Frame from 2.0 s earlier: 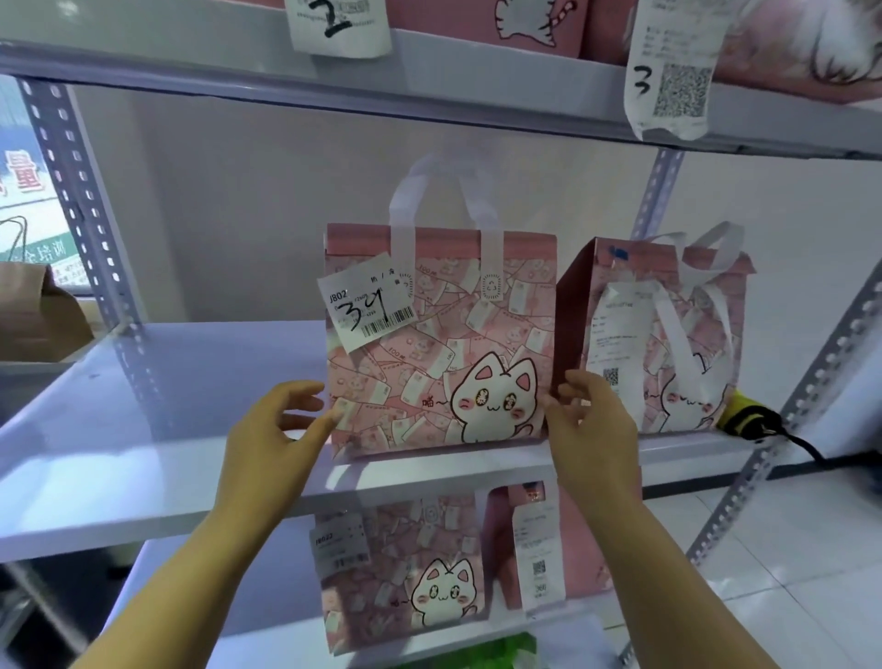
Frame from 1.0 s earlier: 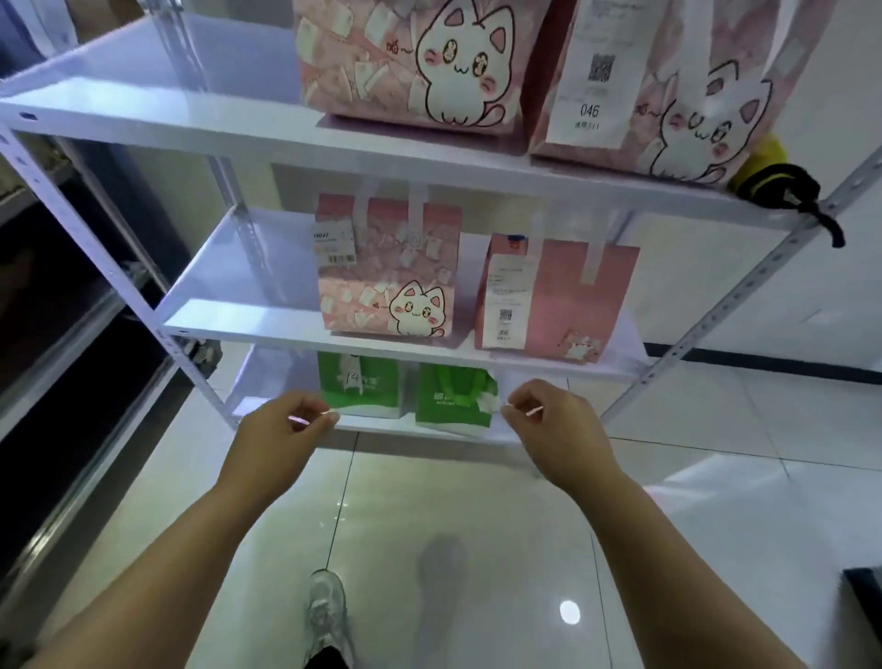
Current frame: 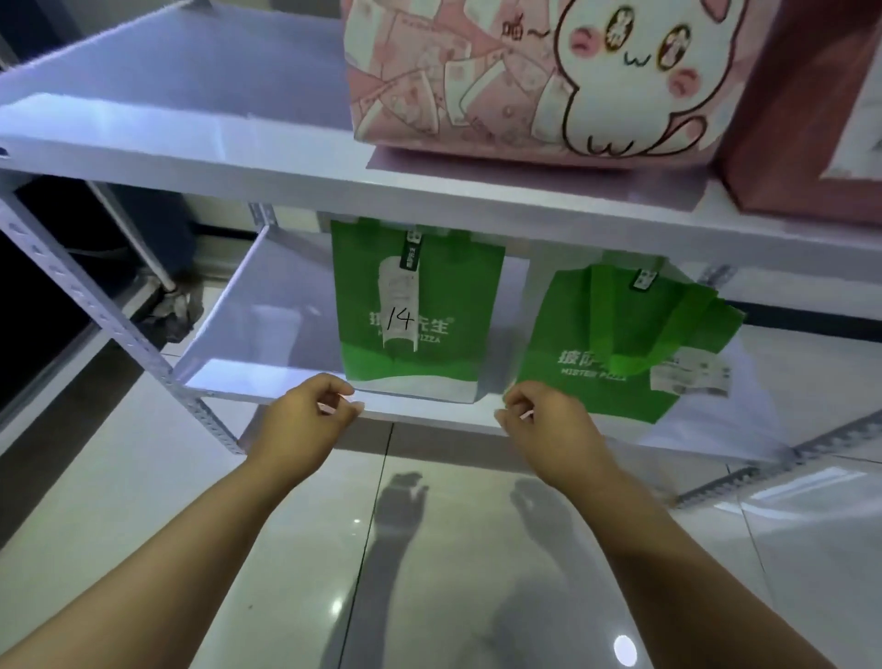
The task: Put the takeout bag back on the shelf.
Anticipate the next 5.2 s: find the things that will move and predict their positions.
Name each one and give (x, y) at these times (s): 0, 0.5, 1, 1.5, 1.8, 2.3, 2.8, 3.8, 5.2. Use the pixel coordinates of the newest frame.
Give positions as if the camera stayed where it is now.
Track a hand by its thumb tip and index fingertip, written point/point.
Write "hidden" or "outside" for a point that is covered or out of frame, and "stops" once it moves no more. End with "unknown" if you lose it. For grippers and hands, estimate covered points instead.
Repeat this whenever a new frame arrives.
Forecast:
green pizza bag marked 14: (415, 310) (418, 307) (403, 345) (316, 464) (131, 582) hidden hidden hidden outside
left hand: (359, 400)/(355, 394) (360, 360)/(339, 325) (333, 390)/(323, 391) (189, 566)/(194, 552) outside unknown
right hand: (500, 408)/(501, 402) (462, 371)/(484, 356) (468, 391)/(479, 399) (426, 507)/(432, 515) (379, 617)/(387, 654) unknown

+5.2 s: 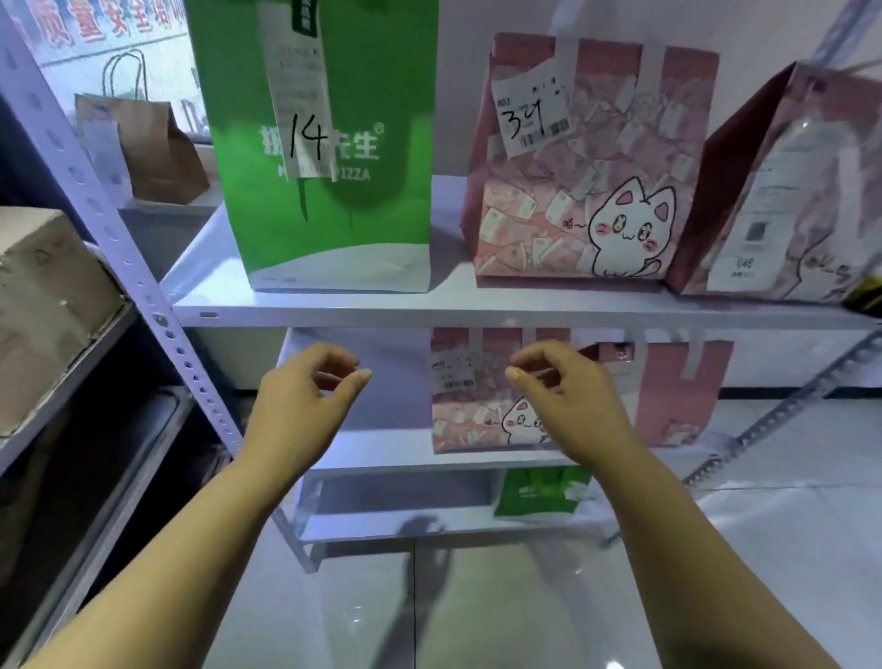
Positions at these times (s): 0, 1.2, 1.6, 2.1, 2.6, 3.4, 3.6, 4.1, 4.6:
plain pink bag with receipt: (668, 393) (668, 393) (668, 393) (655, 390) (681, 419) (539, 490) (446, 491) (347, 440) (347, 414)
left hand: (366, 369)/(359, 370) (627, 513)/(628, 520) (629, 451)/(623, 442) (615, 416)/(602, 395) (621, 436)/(620, 427) (452, 536)/(450, 514) (352, 547)/(355, 521) (259, 488)/(264, 464) (276, 461)/(282, 423)
right hand: (510, 368)/(509, 367) (748, 495)/(751, 499) (732, 460)/(733, 459) (705, 422)/(714, 403) (761, 443)/(748, 438) (644, 513)/(641, 504) (547, 511)/(543, 504) (430, 448)/(423, 441) (407, 446)/(399, 418)

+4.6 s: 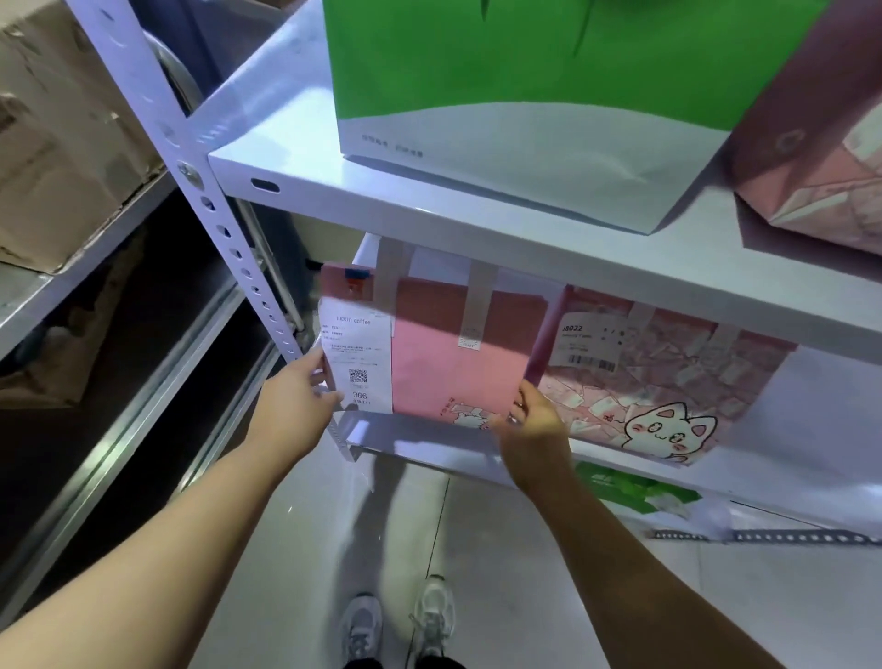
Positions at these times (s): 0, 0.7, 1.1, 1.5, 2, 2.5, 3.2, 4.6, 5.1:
plain pink bag with receipt: (427, 349) (448, 325) stops
green pizza bag with barcode tag: (634, 494) (634, 494) (634, 494) (634, 494) (634, 494) (634, 494) (629, 496) outside outside
left hand: (335, 396)/(350, 350) (353, 400)/(347, 364) (449, 485)/(447, 472) (600, 619)/(598, 614) (615, 601)/(614, 597) (569, 519)/(563, 500) (566, 510)/(572, 500) (784, 633)/(801, 642) (769, 532)/(783, 536)
right hand: (500, 425)/(496, 382) (528, 444)/(530, 426) (634, 542)/(631, 536) (806, 653)/(797, 646) (761, 630)/(758, 626) (655, 547)/(658, 535) (648, 534)/(646, 528) outside outside

